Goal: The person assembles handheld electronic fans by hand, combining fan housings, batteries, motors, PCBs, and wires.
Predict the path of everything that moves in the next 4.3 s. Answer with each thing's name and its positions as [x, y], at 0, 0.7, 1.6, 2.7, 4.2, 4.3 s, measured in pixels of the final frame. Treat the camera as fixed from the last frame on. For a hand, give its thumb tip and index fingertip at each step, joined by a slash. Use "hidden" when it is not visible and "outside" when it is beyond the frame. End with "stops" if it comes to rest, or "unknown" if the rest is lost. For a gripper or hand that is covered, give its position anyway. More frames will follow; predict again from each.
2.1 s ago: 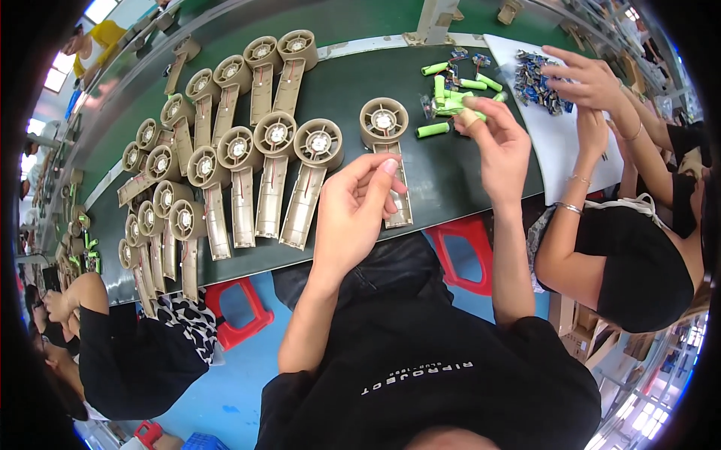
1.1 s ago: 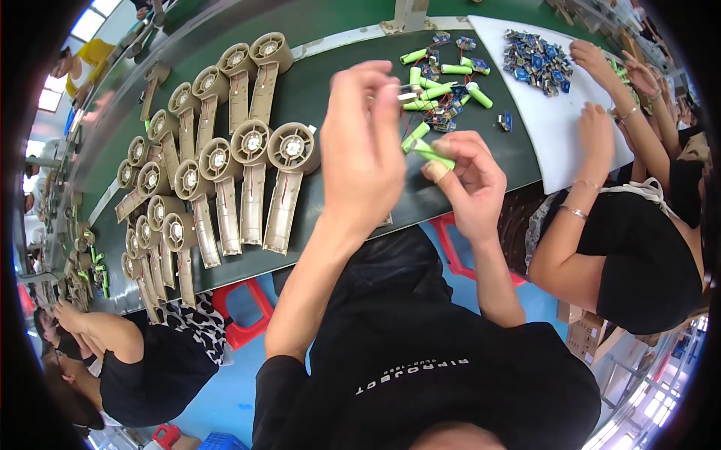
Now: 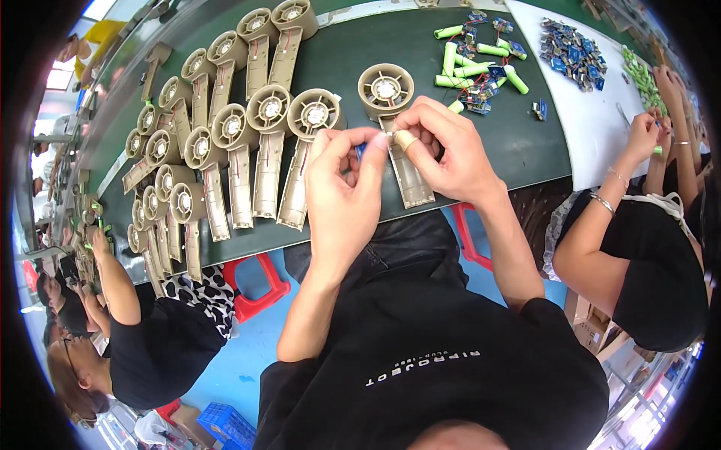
beige fan housing: [394, 121] [392, 125] [392, 130] [385, 126] outside outside
green battery with wired circuit board: [363, 151] [379, 171] [383, 168] [377, 140] [222, 3] [218, 7]
left hand: [384, 146]/[379, 135] [369, 151]/[369, 127] [375, 154]/[374, 127] [370, 152]/[366, 126] outside outside
right hand: [402, 140]/[398, 132] [395, 138]/[397, 130] [395, 136]/[396, 129] [391, 132]/[391, 122] outside outside

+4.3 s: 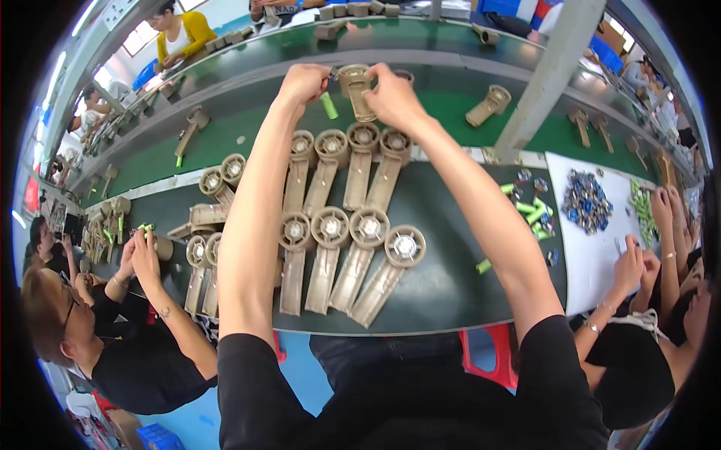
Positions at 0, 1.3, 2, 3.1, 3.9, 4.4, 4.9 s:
beige fan housing: [357, 90] [261, 119] stops
beige fan housing: [403, 79] [460, 276] [456, 272] [456, 272] [455, 273] [454, 279] [456, 263]
green battery with wired circuit board: [329, 98] [248, 133] stops
green battery with wired circuit board: hidden [531, 166] [427, 257] [420, 281] [433, 278] [436, 286] [440, 268]
left hand: [328, 69]/[332, 79] [468, 261]/[458, 219] [445, 274]/[453, 241] [426, 289]/[427, 263] [426, 287]/[436, 263] [429, 295]/[440, 273] [433, 278]/[437, 248]
right hand: [367, 91]/[374, 73] [523, 169]/[529, 154] [476, 282]/[485, 259] [444, 279]/[444, 272] [446, 274]/[446, 269] [448, 283]/[448, 278] [482, 269]/[487, 251]

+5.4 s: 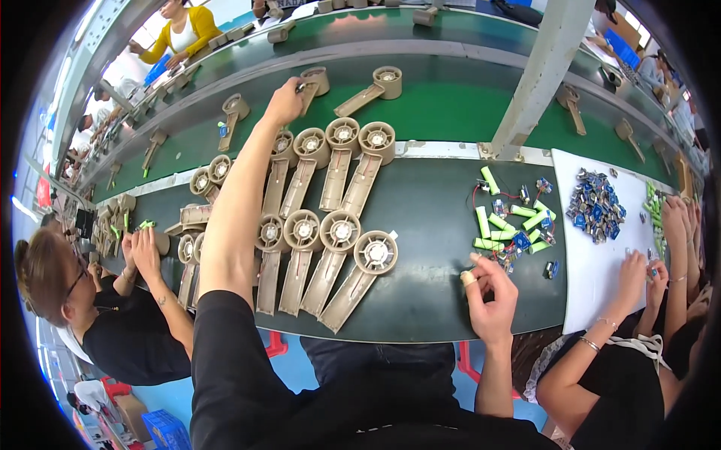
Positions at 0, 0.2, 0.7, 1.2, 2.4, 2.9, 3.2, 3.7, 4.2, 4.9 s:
beige fan housing: [312, 88] [318, 87] [233, 116] stops
beige fan housing: [375, 88] [375, 88] [388, 56] [433, 255] [432, 259] [438, 275] [437, 277] [437, 279] [436, 283] [435, 286]
green battery with wired circuit board: [300, 88] [283, 96] [240, 120] [201, 147] stops
green battery with wired circuit board: hidden hidden hidden [509, 235] hidden [410, 278] [406, 286] [409, 287] [410, 288] [420, 287]
left hand: [300, 93]/[299, 82] [313, 90]/[308, 74] [373, 80]/[369, 58] [431, 305]/[416, 257] [412, 290]/[413, 282] [407, 293]/[413, 269] [411, 294]/[416, 273] [410, 295]/[417, 275] [410, 295]/[417, 275] [411, 299]/[422, 279]
right hand: [467, 277]/[472, 256] [466, 279]/[471, 260] [494, 201]/[498, 188] [519, 216]/[518, 203] [431, 285]/[424, 273] [430, 286]/[432, 279] stops

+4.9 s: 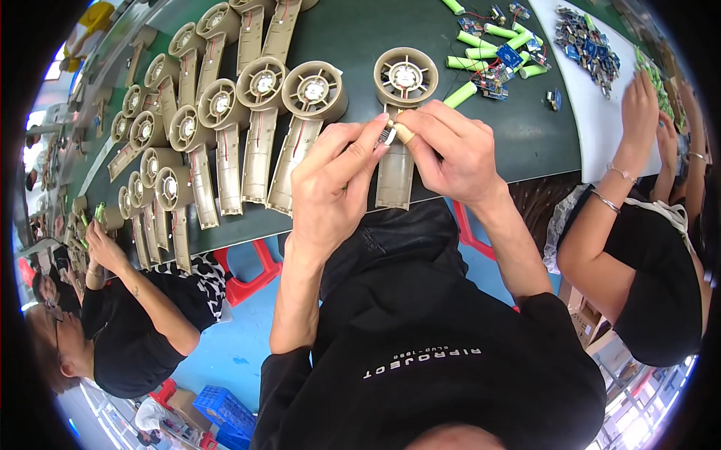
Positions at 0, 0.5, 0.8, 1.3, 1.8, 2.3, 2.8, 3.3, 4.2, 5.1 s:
beige fan housing: [402, 110] [399, 95] outside outside [117, 60] stops
beige fan housing: hidden outside outside outside outside [397, 95] [406, 124] stops
green battery with wired circuit board: [386, 135] [369, 125] outside outside [180, 18] stops
green battery with wired circuit board: hidden hidden hidden hidden hidden outside [480, 42] [461, 49] [350, 63] [369, 132]
left hand: [378, 151]/[385, 117] [374, 134]/[349, 83] outside outside outside [420, 156]/[376, 140] [438, 55]/[425, 25] [444, 34]/[440, 27] [332, 19]/[349, 26] [372, 132]/[363, 91]
right hand: [405, 128]/[399, 119] [431, 119]/[431, 88] [414, 123]/[413, 92] [405, 131]/[402, 105] [492, 46]/[494, 38] outside [500, 20]/outside [487, 61]/[483, 41] [514, 99]/[516, 83] [403, 120]/[401, 112]

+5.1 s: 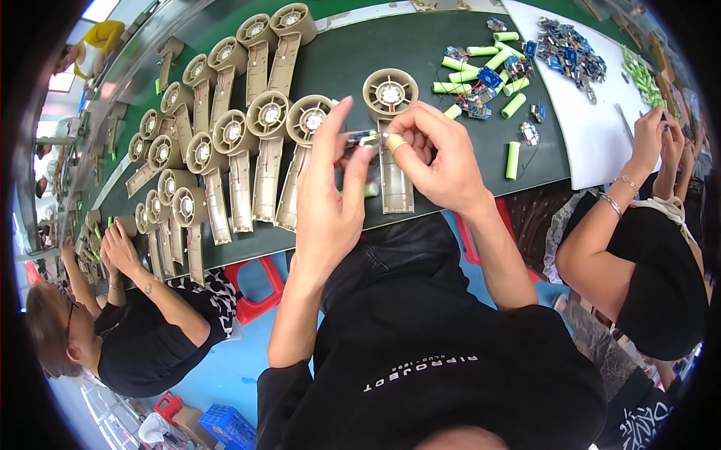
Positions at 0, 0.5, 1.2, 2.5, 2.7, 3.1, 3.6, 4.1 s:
beige fan housing: [392, 124] [393, 127] [392, 125] [198, 22] stops
beige fan housing: outside outside outside outside outside [374, 49] [387, 120] [387, 120]
green battery with wired circuit board: [366, 155] [379, 160] [383, 163] [202, 57] [186, 51] stops
green battery with wired circuit board: hidden hidden hidden [512, 73] [527, 62] [490, 98] [423, 188] [333, 163]
left hand: [367, 154]/[358, 118] [377, 161]/[380, 127] [381, 158]/[384, 127] [252, 2]/outside outside [388, 110]/[351, 52] [408, 198]/[406, 148] [343, 160]/[340, 136]
right hand: [395, 143]/[393, 135] [399, 139]/[391, 138] [403, 138]/[397, 128] [517, 72]/[520, 60] [551, 55]/[539, 34] [515, 98]/[499, 57] [437, 185]/[416, 119] [421, 132]/[414, 120]

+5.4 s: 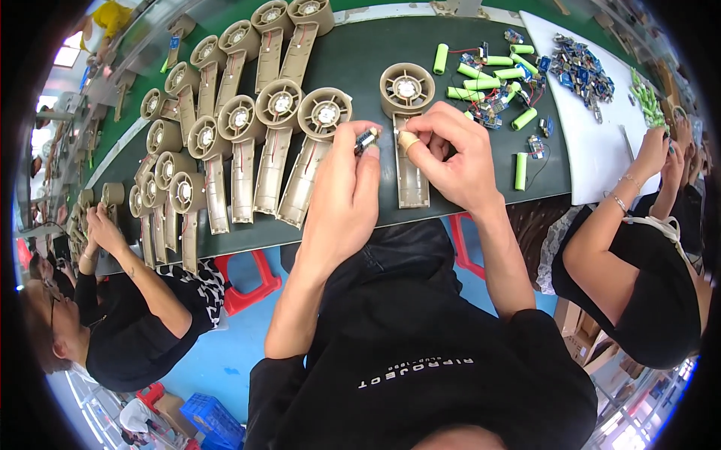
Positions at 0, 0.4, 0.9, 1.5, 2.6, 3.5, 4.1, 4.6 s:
beige fan housing: [409, 121] [405, 123] [404, 124] [406, 124] [232, 1] [137, 32] stops
beige fan housing: outside outside outside outside outside outside outside [182, 38]
green battery with wired circuit board: [366, 139] [388, 146] [393, 148] [399, 145] [229, 13] [134, 54] stops
left hand: [383, 150]/[376, 133] [388, 161]/[382, 137] [384, 160]/[386, 132] [391, 160]/[389, 130] [218, 30]/[215, 12] unknown
right hand: [410, 141]/[409, 133] [406, 146]/[406, 137] [409, 146]/[405, 135] [411, 141]/[407, 131] [423, 11]/outside outside [427, 14]/[421, 22] [425, 129]/[427, 122]

